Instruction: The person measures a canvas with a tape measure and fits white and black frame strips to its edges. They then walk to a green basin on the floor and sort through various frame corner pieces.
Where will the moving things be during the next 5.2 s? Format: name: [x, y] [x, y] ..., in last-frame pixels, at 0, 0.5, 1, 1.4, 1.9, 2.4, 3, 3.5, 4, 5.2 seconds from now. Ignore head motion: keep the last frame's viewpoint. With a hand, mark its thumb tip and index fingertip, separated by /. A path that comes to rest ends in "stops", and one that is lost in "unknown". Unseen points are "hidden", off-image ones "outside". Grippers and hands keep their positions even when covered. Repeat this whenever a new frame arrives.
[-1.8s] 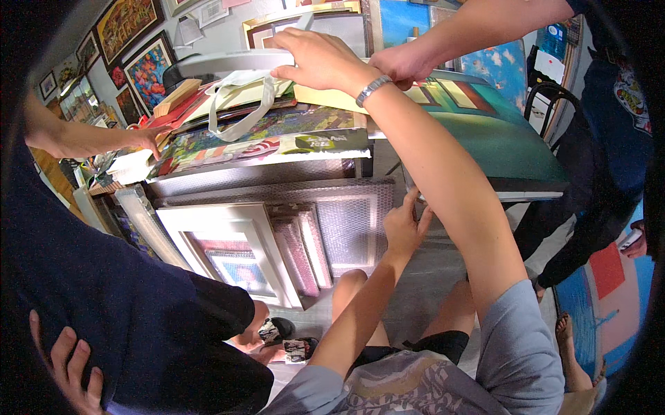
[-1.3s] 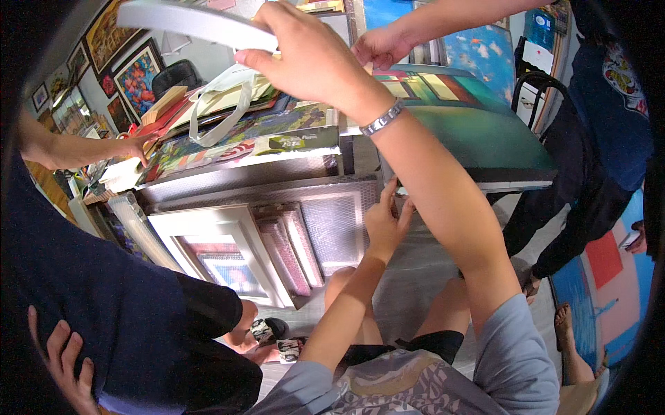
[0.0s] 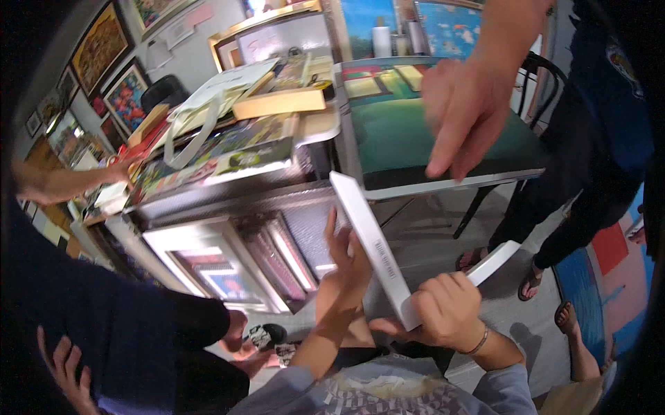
white L-shaped frame corner sample: [390, 278] [364, 294] [361, 264] [367, 215] [365, 195] [365, 196] [363, 198] [363, 198] [364, 197] [356, 308]
left hand: [362, 225]/[361, 212] [340, 255]/[362, 266] [326, 217]/[348, 200] [344, 176]/[338, 160] [346, 160]/[343, 144] [348, 161]/[344, 146] [351, 167]/[342, 149] [351, 168]/[342, 149] [351, 167]/[344, 149] [342, 328]/[326, 308]
right hand: [418, 313]/[426, 304] [415, 302]/[420, 276] [449, 234]/[452, 212] [447, 195]/[450, 176] [442, 186]/[455, 171] [439, 187]/[454, 174] [441, 189]/[455, 177] [441, 191]/[455, 178] [441, 190]/[452, 175] [412, 328]/[395, 312]

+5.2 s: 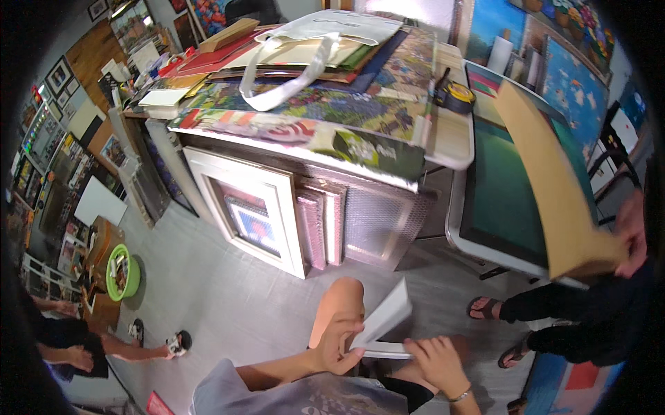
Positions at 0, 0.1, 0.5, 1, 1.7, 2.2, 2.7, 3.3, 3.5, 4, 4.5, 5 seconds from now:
white L-shaped frame corner sample: [380, 328] [375, 355] [296, 182] [365, 120] [326, 82] stops
left hand: [362, 346]/[359, 325] [347, 365]/[343, 344] [184, 264]/[188, 244] outside outside [79, 324]/[89, 326] [146, 400]/[157, 401] outside unknown
right hand: [415, 362]/[410, 343] [401, 375]/[396, 356] [339, 238]/[336, 198] [341, 121]/[364, 120] [107, 13]/outside unknown

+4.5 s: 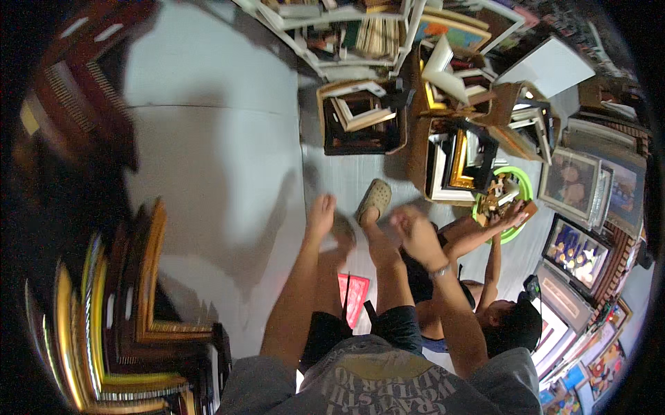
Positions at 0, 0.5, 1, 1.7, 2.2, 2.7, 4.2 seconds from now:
short black frame moulding sample: hidden [321, 55] [333, 57] [546, 287] outside outside outside
left hand: [333, 198]/[330, 200] [334, 105]/[334, 101] [331, 65]/[326, 53] [533, 208]/[570, 239] outside outside outside
right hand: [397, 223]/[398, 215] [382, 128]/[382, 115] [367, 95]/[369, 93] [416, 324]/[415, 319] [392, 365]/[389, 360] [405, 388]/[401, 383] [448, 402]/[446, 400]

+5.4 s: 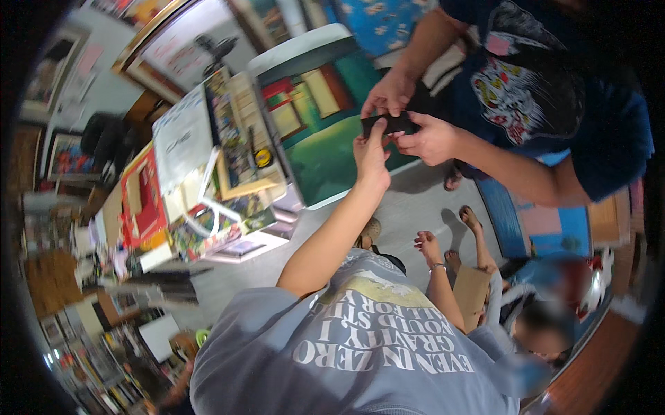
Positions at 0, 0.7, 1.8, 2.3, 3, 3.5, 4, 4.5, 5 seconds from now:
white L-shaped frame corner sample: [205, 197] [207, 175] [249, 192] [265, 183] [222, 188] [215, 199] [208, 172] [247, 146] [282, 142]
short black frame moulding sample: [388, 126] [225, 172] [225, 172] [280, 151] [209, 184] [229, 190] [241, 223] [275, 197] [306, 184]
left hand: [383, 119]/[377, 125] [228, 189]/[219, 187] [253, 192]/[250, 188] [264, 182]/[258, 176] [209, 171]/[215, 154] [204, 177]/[218, 171] [212, 192]/[217, 166] [252, 169]/[253, 140] [305, 195]/[299, 175]
right hand: [419, 232]/[416, 235] [383, 245]/[386, 245] [320, 241]/[324, 236] [332, 159]/[341, 139] [305, 180]/[309, 152] [274, 191]/[277, 167] [269, 228]/[261, 207] [280, 209]/[284, 188] [306, 195]/[303, 173]

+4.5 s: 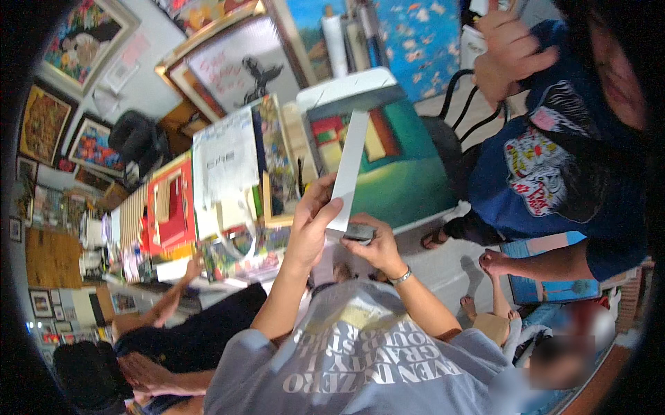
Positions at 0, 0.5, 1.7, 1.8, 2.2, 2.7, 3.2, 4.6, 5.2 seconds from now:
white L-shaped frame corner sample: [347, 182] [361, 180] [222, 237] [228, 231] [228, 230] [230, 237] stops
short black frame moulding sample: [359, 232] [382, 223] [412, 231] [413, 232] [400, 242] [365, 240] [360, 253] [386, 230] [386, 231]
left hand: [340, 203]/[337, 175] [370, 232]/[365, 213] [209, 232]/[223, 227] [209, 232]/[222, 226] [232, 226]/[229, 239] [288, 218]/[293, 217] [359, 264]/[361, 253] [346, 248]/[336, 242] [366, 315]/[344, 310]
right hand: [345, 243]/[350, 223] [367, 232]/[366, 212] [446, 229]/[419, 215] [446, 228]/[419, 214] [435, 239]/[411, 224] [373, 247]/[386, 226] [385, 265]/[395, 255] [395, 238]/[396, 239] [395, 237]/[396, 240]

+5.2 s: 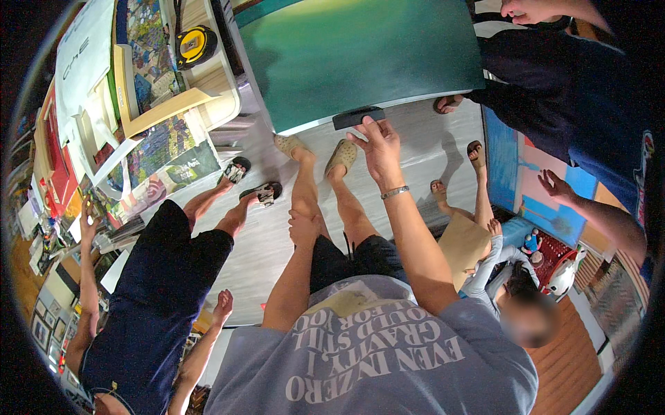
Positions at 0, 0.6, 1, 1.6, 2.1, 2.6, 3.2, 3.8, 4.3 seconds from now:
short black frame moulding sample: [359, 117] [359, 116] [359, 116] [359, 117] [383, 182] [345, 208] [192, 294] [215, 333] [258, 345]
left hand: [319, 217]/[289, 211] [317, 217]/[288, 210] [318, 217]/[289, 211] [317, 217]/[287, 209] [303, 210]/[293, 206] [316, 219]/[322, 184] [161, 300]/[176, 258] [177, 340]/[199, 286] [219, 337]/[257, 271]
right hand: [368, 118]/[368, 122] [368, 118]/[369, 122] [368, 119]/[370, 121] [369, 118]/[370, 118] [393, 169]/[386, 169] [382, 225]/[375, 190] [296, 253]/[300, 237] [387, 222]/[391, 219] [292, 367]/[270, 365]

